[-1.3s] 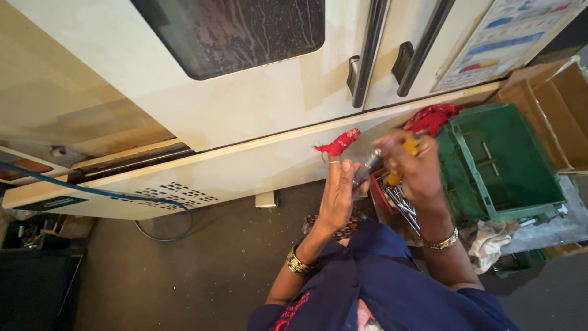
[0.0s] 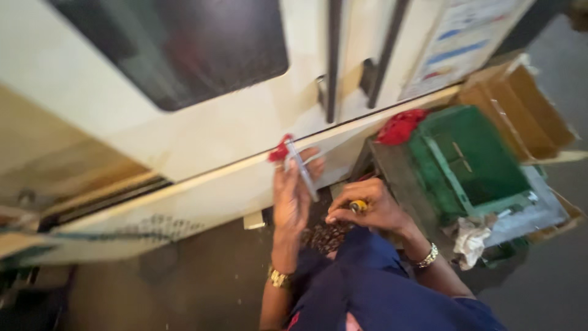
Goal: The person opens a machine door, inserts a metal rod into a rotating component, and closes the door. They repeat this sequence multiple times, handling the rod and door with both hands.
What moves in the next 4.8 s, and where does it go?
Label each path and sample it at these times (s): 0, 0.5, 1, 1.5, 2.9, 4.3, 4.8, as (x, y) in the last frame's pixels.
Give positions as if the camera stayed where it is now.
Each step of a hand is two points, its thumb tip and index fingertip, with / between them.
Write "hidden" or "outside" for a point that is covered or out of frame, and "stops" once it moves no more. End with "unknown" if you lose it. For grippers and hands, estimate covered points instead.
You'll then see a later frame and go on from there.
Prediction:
yellow-handled deburring tool: (357, 206) (382, 172) hidden hidden (411, 181) stops
shiny machined metal rod: (302, 171) (306, 168) (343, 150) (406, 140) (491, 120) hidden hidden
left hand: (292, 163)/(294, 144) (304, 160)/(296, 147) (350, 157)/(334, 148) (390, 139)/(361, 115) (330, 13)/(301, 6) (312, 24)/(285, 26) (330, 20)/(302, 19)
right hand: (335, 215)/(333, 202) (382, 176)/(394, 164) (392, 162)/(389, 158) (401, 161)/(396, 146) (471, 113)/(479, 99) (519, 149)/(522, 147) (515, 138)/(514, 142)

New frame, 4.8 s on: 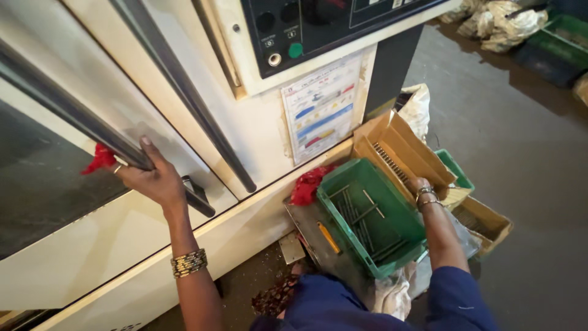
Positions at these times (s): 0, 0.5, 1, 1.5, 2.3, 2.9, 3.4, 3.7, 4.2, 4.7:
off-white rag: (393, 294) (393, 294) (393, 294) (371, 302) (411, 307) (383, 296) (394, 293) stops
thin steel rod: (373, 204) (373, 204) (373, 204) (373, 204) (373, 204) (373, 204) (373, 204) (373, 204) (368, 203) (372, 188)
left hand: (144, 138)/(111, 143) (147, 137)/(108, 140) (161, 146)/(131, 141) (167, 157)/(150, 143) (170, 161)/(162, 149) (170, 167)/(170, 161) (173, 166)/(174, 162) (173, 165)/(175, 167) (178, 167)/(180, 164) (179, 170)/(182, 170)
right hand: (404, 181)/(405, 183) (400, 171)/(412, 161) (405, 252)/(424, 248) (367, 278)/(391, 264) (435, 290)/(437, 284) (393, 276)/(413, 268) (348, 224)/(356, 215) (334, 219)/(348, 214) (346, 200)/(363, 189) (342, 216)/(362, 197)

